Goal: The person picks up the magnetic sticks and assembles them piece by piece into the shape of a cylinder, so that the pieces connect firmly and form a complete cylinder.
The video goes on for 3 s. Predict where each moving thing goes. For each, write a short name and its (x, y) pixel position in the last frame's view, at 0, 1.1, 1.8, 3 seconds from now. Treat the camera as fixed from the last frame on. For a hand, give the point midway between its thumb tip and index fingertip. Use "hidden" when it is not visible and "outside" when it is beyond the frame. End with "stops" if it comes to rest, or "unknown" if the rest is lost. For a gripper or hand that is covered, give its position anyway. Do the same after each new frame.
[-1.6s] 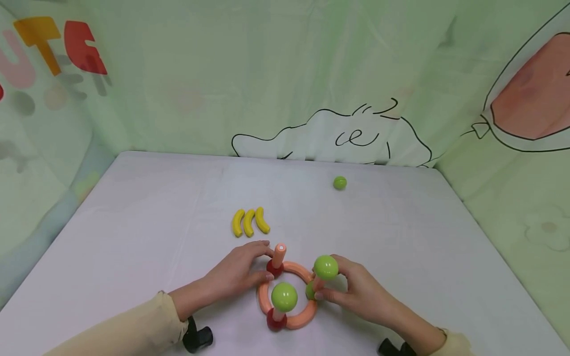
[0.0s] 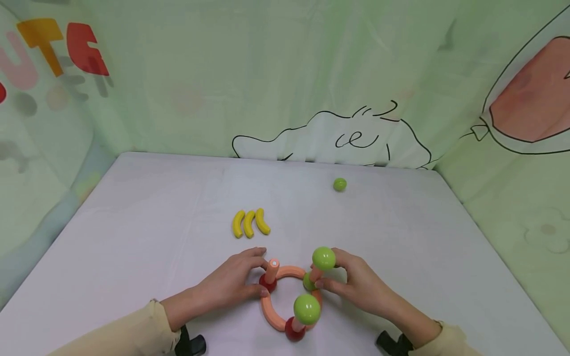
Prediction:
yellow curved magnetic stick: (261, 222) (261, 222) (262, 223) (307, 235)
right hand: (326, 280) (328, 271) (284, 227) (318, 238)

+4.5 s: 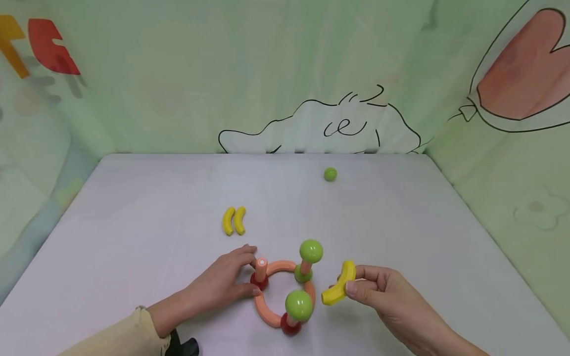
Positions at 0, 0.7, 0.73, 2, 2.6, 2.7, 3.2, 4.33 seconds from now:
yellow curved magnetic stick: (342, 286) (331, 291) (331, 291) (327, 285) stops
right hand: (353, 283) (341, 285) (341, 285) (334, 279) (331, 277) (331, 278) (331, 277) (335, 271)

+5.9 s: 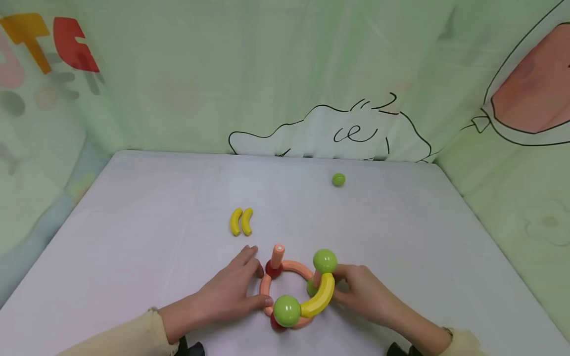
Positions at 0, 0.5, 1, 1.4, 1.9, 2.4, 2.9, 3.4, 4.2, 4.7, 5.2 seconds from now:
peach magnetic ring assembly with upright rods and balls: (291, 292) (292, 294) (293, 294) (293, 295) (293, 295) (289, 290) (285, 288) (285, 289) (283, 293) stops
yellow curved magnetic stick: (322, 299) (311, 307) (302, 305) (303, 305) (301, 305) (278, 288) (262, 275) (262, 275) (258, 270) stops
left hand: (280, 292) (281, 282) (286, 277) (270, 277) (285, 295) (281, 276) (278, 270) (279, 269) (284, 268) (285, 270) (275, 297)
right hand: (334, 288) (339, 302) (333, 276) (316, 270) (317, 273) (330, 285) (330, 297) (320, 286) (322, 299) (323, 301) (299, 260)

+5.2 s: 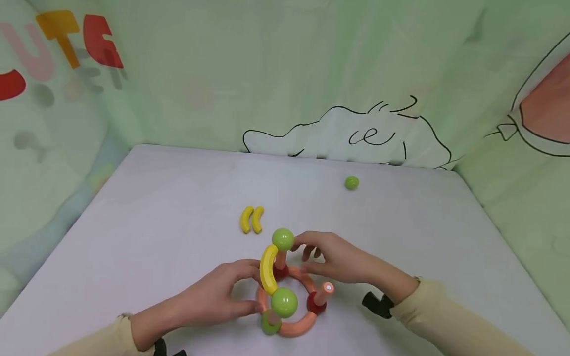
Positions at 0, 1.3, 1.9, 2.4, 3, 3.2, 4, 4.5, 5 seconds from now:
green magnetic ball: (352, 183) (352, 183) (352, 183) (352, 183) (352, 183) (351, 183) (357, 210) (353, 237) (338, 288)
left hand: (283, 297) (289, 315) (280, 296) (286, 276) stops
right hand: (308, 262) (297, 266) (299, 267) (325, 248) (370, 185) (363, 187) (367, 211) (360, 240) (344, 291)

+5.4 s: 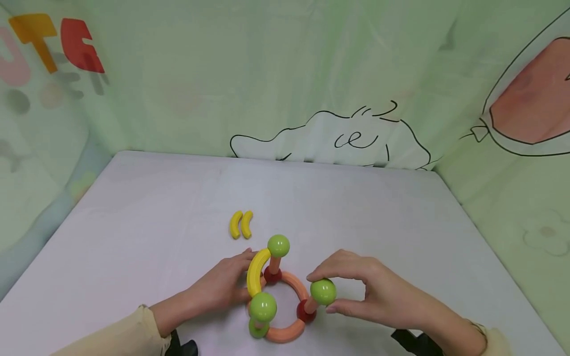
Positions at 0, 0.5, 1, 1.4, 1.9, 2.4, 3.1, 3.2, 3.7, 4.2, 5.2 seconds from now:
yellow curved magnetic stick: (254, 271) (255, 271) (254, 270) (254, 271) (254, 271) (254, 273) (253, 282) (252, 282) (252, 284) (250, 288) (250, 290)
green magnetic ball: (322, 292) (319, 292) (321, 291) (320, 292) (320, 292) (318, 290) (314, 283) (314, 283) (322, 284) stops
left hand: (280, 276) (279, 276) (278, 276) (280, 277) (279, 276) (277, 279) (277, 286) (277, 286) (276, 289) stops
right hand: (329, 294) (327, 295) (328, 294) (327, 295) (327, 291) (320, 317) (316, 312) (316, 311) (318, 310) (317, 306) (269, 228)

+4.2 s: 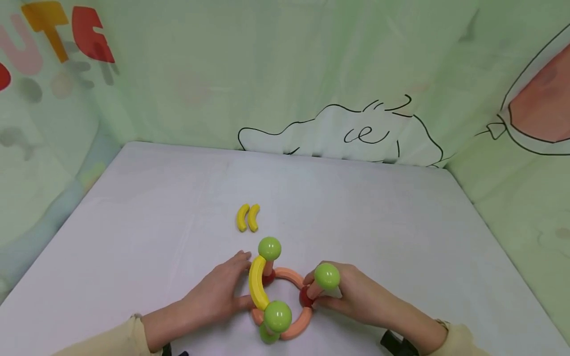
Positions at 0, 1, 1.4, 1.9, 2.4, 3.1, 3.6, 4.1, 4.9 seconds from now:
yellow curved magnetic stick: (253, 218) (252, 219) (277, 226) (306, 230) (370, 276) (324, 318) (320, 318) stops
right hand: (323, 303) (276, 223) (292, 228) (320, 235) (379, 275) (331, 314) (325, 312) stops

